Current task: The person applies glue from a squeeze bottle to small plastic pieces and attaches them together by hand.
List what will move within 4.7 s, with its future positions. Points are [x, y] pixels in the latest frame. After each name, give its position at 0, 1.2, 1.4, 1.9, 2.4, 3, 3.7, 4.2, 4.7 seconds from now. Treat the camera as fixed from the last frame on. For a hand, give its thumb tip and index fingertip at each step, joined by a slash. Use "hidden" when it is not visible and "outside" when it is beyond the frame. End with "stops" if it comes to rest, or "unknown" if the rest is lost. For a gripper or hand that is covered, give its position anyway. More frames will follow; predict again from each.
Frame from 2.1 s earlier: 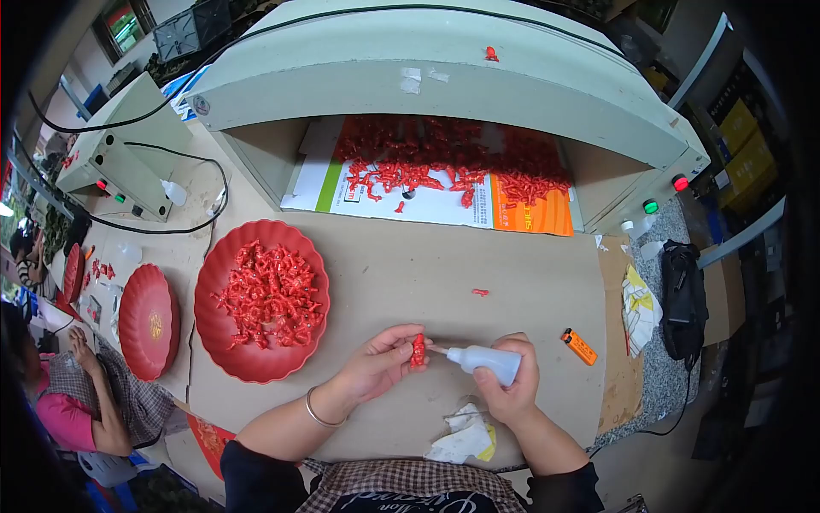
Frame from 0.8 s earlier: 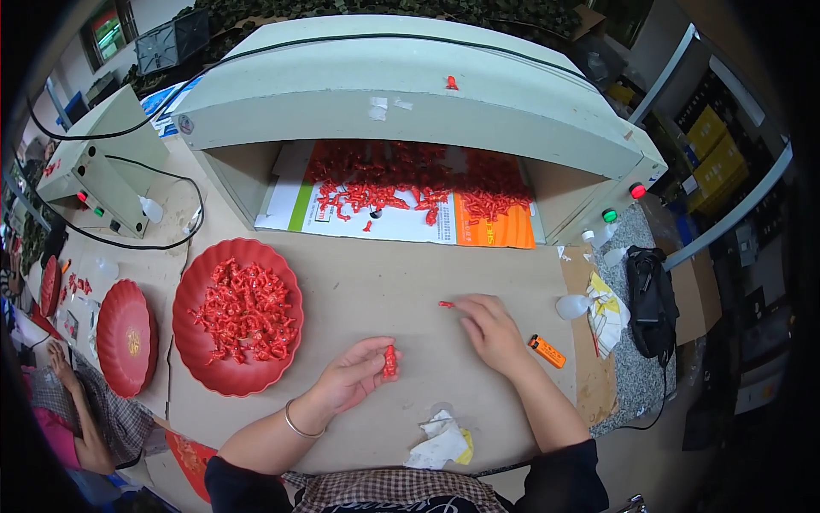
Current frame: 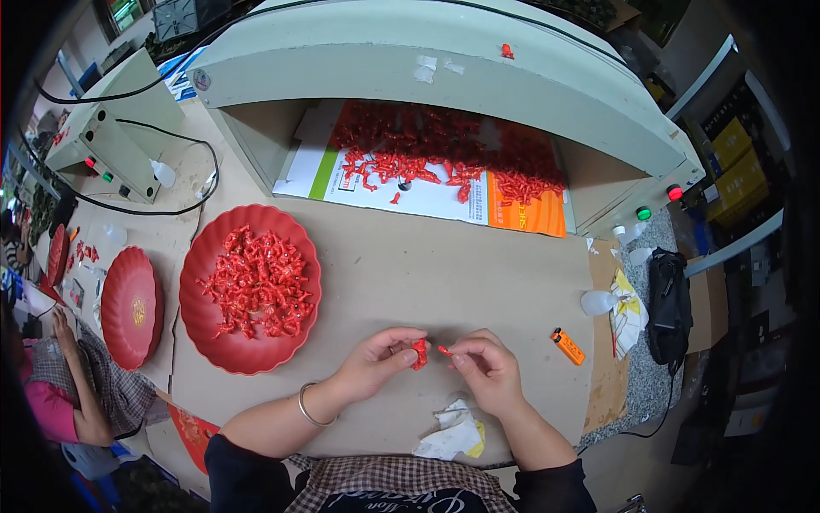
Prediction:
small red plastic limb: [443, 350] [430, 357] [432, 358] [428, 361] [427, 361] [427, 368] [426, 362] [425, 356] [425, 356]
right hand: [456, 358]/[454, 348] [441, 364]/[440, 353] [441, 362]/[444, 352] [440, 365]/[440, 360] [440, 366]/[438, 361] [437, 374]/[436, 372] [438, 368]/[436, 364] [438, 358]/[438, 354] [437, 357]/[438, 353]

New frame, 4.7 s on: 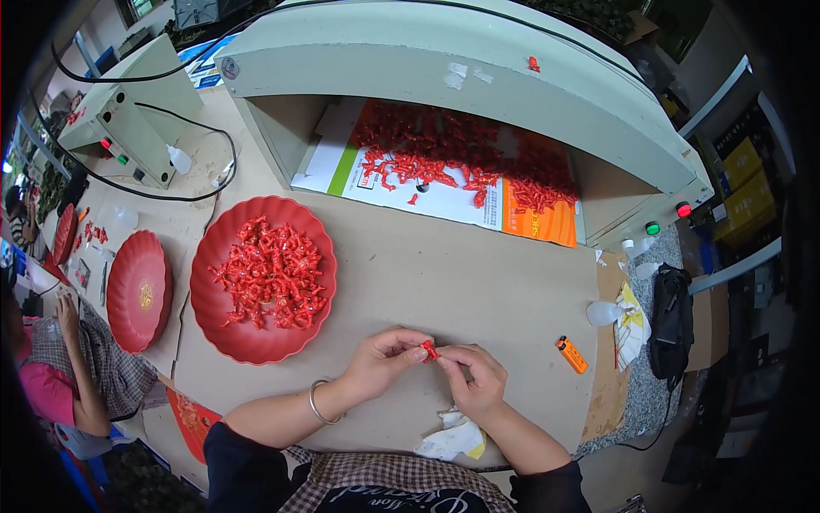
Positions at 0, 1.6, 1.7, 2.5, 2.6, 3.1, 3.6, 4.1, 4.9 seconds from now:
right hand: [445, 357]/[447, 352] [519, 346]/[526, 328] [532, 344]/[538, 328] [465, 357]/[463, 347] [459, 354]/[458, 346] [451, 357]/[450, 353] [449, 355]/[450, 352] [446, 351]/[445, 348] [445, 350]/[445, 348]

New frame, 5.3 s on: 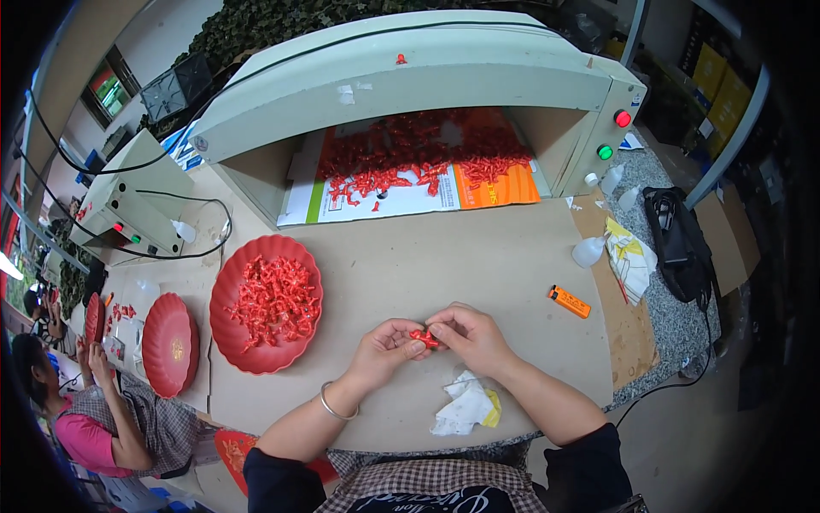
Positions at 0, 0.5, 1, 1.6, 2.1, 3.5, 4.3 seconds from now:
translucent glue squeeze bottle: [589, 250] [589, 250] [589, 250] [595, 254] [481, 311] [468, 333] [470, 333]
red plastic figurine body: [424, 337] [424, 333] [432, 337] [416, 327] [413, 328] hidden [411, 327]
left hand: [417, 343]/[420, 328] [419, 343]/[417, 330] [434, 353]/[435, 317] [408, 332]/[414, 307] [401, 329]/[414, 308] unknown
right hand: [435, 329]/[433, 327] [442, 331]/[438, 327] [452, 329]/[447, 323] [588, 264]/[607, 247] [481, 324]/[488, 297] [457, 343]/[476, 319] [459, 343]/[478, 318]

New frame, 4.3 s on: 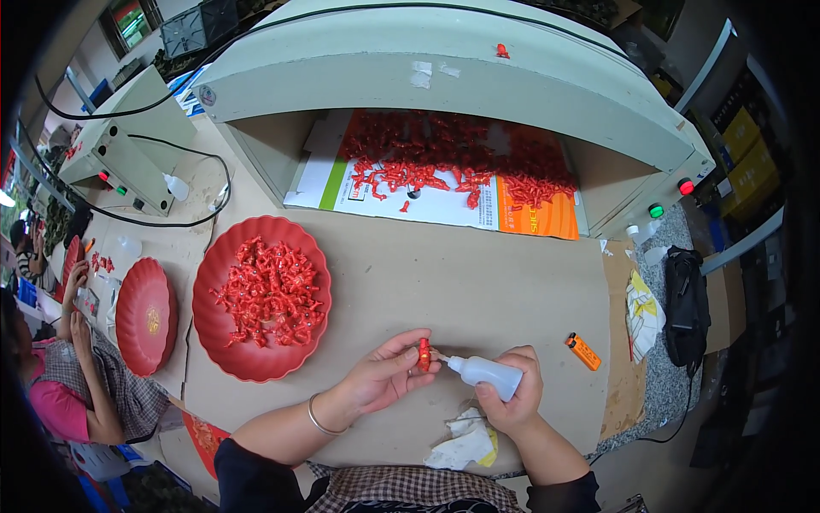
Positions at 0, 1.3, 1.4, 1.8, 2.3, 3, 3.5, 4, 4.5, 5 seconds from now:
translucent glue squeeze bottle: [488, 374] [525, 346] [544, 336] [619, 315] [611, 317] stops
small red plastic limb: [405, 206] [405, 206] [405, 206] [405, 206] [405, 206] [427, 272] [445, 330] [442, 360] [436, 361] [436, 363]
left hand: [409, 353]/[428, 331] [412, 355]/[426, 332] [411, 356]/[425, 332] [424, 361]/[431, 333] [429, 367]/[435, 340] [420, 359]/[427, 331] [414, 352]/[425, 331] [419, 357]/[431, 338] [422, 365]/[435, 347] unknown
right hand: [474, 382]/[500, 362] [517, 357]/[537, 333] [533, 345]/[551, 320] [605, 313]/[619, 298] [512, 355]/[549, 307] [411, 224]/[410, 208] [457, 331]/[451, 323] [453, 367]/[452, 360] [451, 368]/[449, 362] [454, 373]/[448, 364]

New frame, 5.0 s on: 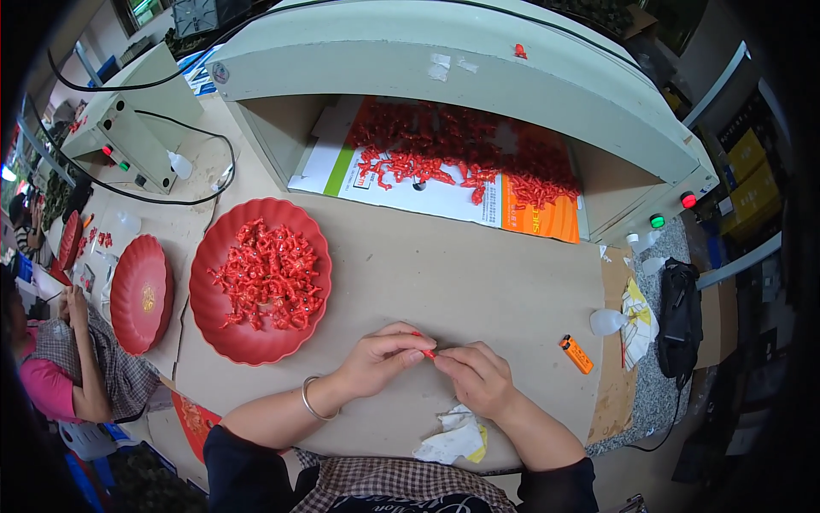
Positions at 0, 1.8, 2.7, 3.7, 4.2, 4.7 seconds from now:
right hand: [448, 367]/[442, 357] [443, 354]/[441, 350] [440, 351]/[440, 346] [437, 352]/[435, 346] unknown

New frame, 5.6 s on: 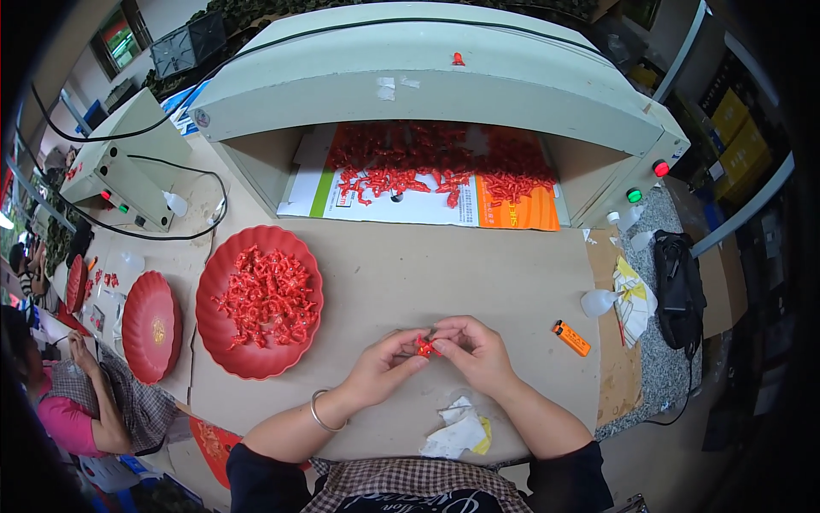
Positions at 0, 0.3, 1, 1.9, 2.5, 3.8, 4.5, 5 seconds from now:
translucent glue squeeze bottle: [597, 301] [597, 301] [597, 301] [597, 301] [597, 301] [597, 301] [595, 301] [551, 335]
left hand: [421, 361]/[426, 330] [420, 363]/[418, 321] [419, 359]/[423, 343] [424, 362]/[427, 331] [420, 357]/[428, 333] [422, 359]/[436, 345] [404, 352]/[418, 332] [404, 348]/[417, 326]
right hand: [442, 342]/[440, 326] [464, 338]/[459, 329] [430, 368]/[438, 357] [445, 353]/[443, 347] [450, 348]/[448, 342] [447, 346]/[438, 342] [602, 311]/[622, 294] [558, 338]/[563, 309]

